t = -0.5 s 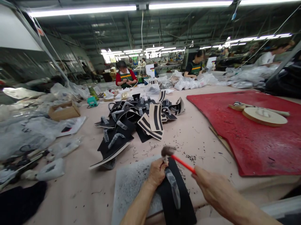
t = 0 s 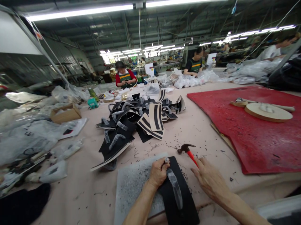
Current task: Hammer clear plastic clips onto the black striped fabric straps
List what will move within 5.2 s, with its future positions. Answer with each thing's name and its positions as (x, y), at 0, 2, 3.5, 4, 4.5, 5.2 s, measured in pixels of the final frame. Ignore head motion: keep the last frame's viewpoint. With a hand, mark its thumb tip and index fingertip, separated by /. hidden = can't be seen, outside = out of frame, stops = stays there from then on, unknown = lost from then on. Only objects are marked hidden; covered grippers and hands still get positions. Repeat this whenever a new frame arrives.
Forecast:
claw hammer with red and black handle: (198, 166) (197, 164) (197, 164) (204, 170) (199, 158) (196, 164)
small white-wrapped metal punch: (166, 161) (147, 168) (161, 161) (165, 161) stops
black striped fabric panel with wrapped handle: (111, 159) (100, 149) (173, 192) (176, 192) stops
left hand: (167, 164)/(171, 165) (151, 166)/(152, 170) (163, 160)/(164, 159) (165, 163)/(169, 162) (166, 163)/(169, 164) (166, 164)/(169, 164)
right hand: (193, 169)/(192, 165) (105, 153)/(110, 154) (168, 173)/(169, 179) (194, 167)/(195, 164) (195, 161)/(197, 168) (194, 168)/(198, 173)

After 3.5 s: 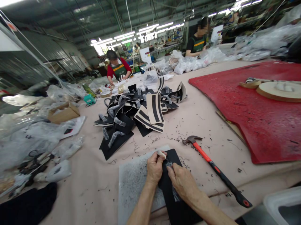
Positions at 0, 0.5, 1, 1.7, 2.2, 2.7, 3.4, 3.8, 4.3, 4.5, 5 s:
claw hammer with red and black handle: (212, 164) (209, 162) (204, 153) (199, 158) (216, 164) (216, 164) (216, 164) (216, 164) (211, 160) (213, 166) (197, 166)
small white-wrapped metal punch: (162, 155) (166, 155) (165, 155) (166, 155) (165, 156) (136, 146) (161, 151) (162, 151) (165, 153) stops
black striped fabric panel with wrapped handle: (176, 186) (179, 187) (178, 184) (179, 183) (178, 184) (178, 172) (178, 183) (177, 183) (180, 184) stops
left hand: (163, 155)/(165, 153) (166, 157)/(170, 155) (167, 157)/(170, 158) (167, 158)/(171, 158) (167, 158)/(170, 157) (139, 145)/(140, 145) (163, 151)/(163, 149) (164, 152)/(165, 150) (166, 154)/(169, 153) (166, 154)/(169, 153) (166, 155)/(170, 155)
right hand: (170, 167)/(171, 173) (198, 160)/(199, 156) (199, 155)/(201, 163) (197, 163)/(202, 167) (190, 180)/(173, 170) (176, 170)/(176, 167) (172, 173)/(171, 169) (170, 173)/(170, 169) (207, 161)/(208, 158) (209, 162)/(210, 164) (194, 162)/(198, 167)

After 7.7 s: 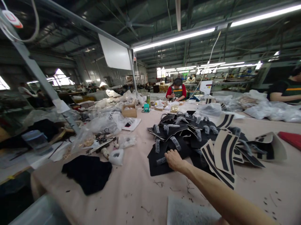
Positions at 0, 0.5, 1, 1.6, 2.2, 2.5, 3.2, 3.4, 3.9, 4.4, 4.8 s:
small white-wrapped metal punch: hidden hidden (225, 218) outside outside outside outside outside outside outside (226, 207)
black striped fabric panel with wrapped handle: (165, 160) (247, 217) outside outside outside outside outside outside outside outside outside
right hand: (166, 161)/(166, 158) (256, 195)/(245, 185) outside outside outside outside unknown

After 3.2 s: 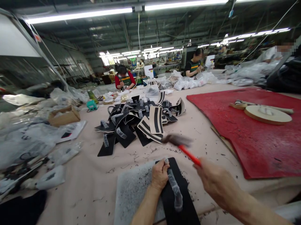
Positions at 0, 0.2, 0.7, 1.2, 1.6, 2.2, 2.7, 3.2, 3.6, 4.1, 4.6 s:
claw hammer with red and black handle: (199, 164) (197, 165) (195, 169) (208, 175) (208, 175) (208, 175) (208, 175) (208, 175) (208, 175) (211, 179) (196, 172)
small white-wrapped metal punch: (166, 162) (166, 161) (166, 165) (166, 160) (150, 156) (135, 161) (158, 157) (162, 161) (163, 162) (164, 164) (167, 165)
black striped fabric panel with wrapped handle: (177, 192) (177, 190) (177, 193) (175, 186) (175, 194) (172, 173) (175, 191) (175, 193) (175, 193) (179, 194) (179, 195)
left hand: (167, 164)/(170, 165) (167, 164)/(170, 165) (166, 164)/(170, 164) (168, 164)/(170, 161) (153, 154)/(153, 155) (138, 161)/(138, 160) (160, 157)/(160, 155) (164, 161)/(164, 160) (165, 163)/(166, 162) (166, 167)/(169, 164) (166, 168)/(169, 169)
right hand: (201, 163)/(204, 169) (195, 169)/(199, 175) (194, 170)/(198, 176) (182, 178)/(181, 166) (175, 185)/(168, 181) (179, 173)/(180, 174) (175, 185)/(173, 169) (172, 188)/(169, 176) (172, 187)/(169, 174) (207, 178)/(209, 179) (195, 170)/(199, 175)

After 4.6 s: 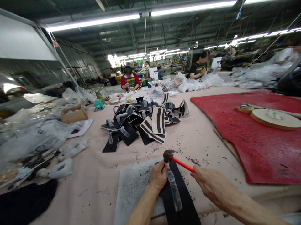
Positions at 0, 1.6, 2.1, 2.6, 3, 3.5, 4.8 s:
claw hammer with red and black handle: (194, 171) (201, 161) (201, 161) (201, 161) (201, 161) (201, 161) (210, 175)
small white-wrapped metal punch: (166, 164) (154, 160) (149, 162) (145, 163) (141, 164) (159, 161) (165, 163)
black striped fabric panel with wrapped handle: (177, 194) (175, 155) hidden hidden hidden hidden hidden
black striped fabric panel with wrapped handle: (151, 131) (151, 131) (151, 131) (150, 125) (170, 170) (174, 192) (177, 195)
left hand: (166, 166)/(169, 168) (159, 159)/(160, 161) unknown
right hand: (193, 169)/(197, 174) (176, 145)/(175, 152) (142, 146)/(144, 143) (151, 129)/(151, 129) (174, 160)/(171, 161) (175, 180)/(175, 170) (203, 177)/(205, 173)

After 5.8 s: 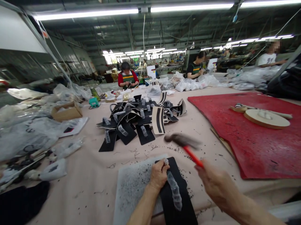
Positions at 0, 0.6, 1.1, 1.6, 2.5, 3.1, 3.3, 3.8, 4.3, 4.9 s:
claw hammer with red and black handle: (200, 165) (210, 172) (210, 172) (210, 172) (210, 172) (210, 172) (210, 172) (212, 180) (202, 174) (209, 170)
small white-wrapped metal punch: (166, 162) (166, 162) (153, 157) (151, 157) (164, 157) (167, 159) (167, 159) (168, 160) stops
black striped fabric panel with wrapped handle: (176, 191) (177, 190) (176, 192) (182, 185) (176, 191) (177, 190) (178, 190) (180, 194) (178, 192) (178, 190)
left hand: (167, 165)/(170, 166) (167, 166)/(170, 166) (157, 156)/(156, 159) (154, 156)/(154, 158) (166, 158)/(167, 159) (169, 160)/(169, 160) (169, 161)/(171, 160) (170, 163)/(173, 162) (170, 164)/(173, 165) (170, 165)/(174, 166)
right hand: (201, 166)/(203, 171) (190, 174)/(188, 164) (177, 182)/(170, 175) (188, 177)/(185, 176) (170, 177)/(171, 175) (171, 179)/(170, 177) (171, 179)/(170, 176) (210, 179)/(210, 180) (202, 172)/(206, 178) (208, 174)/(212, 180)

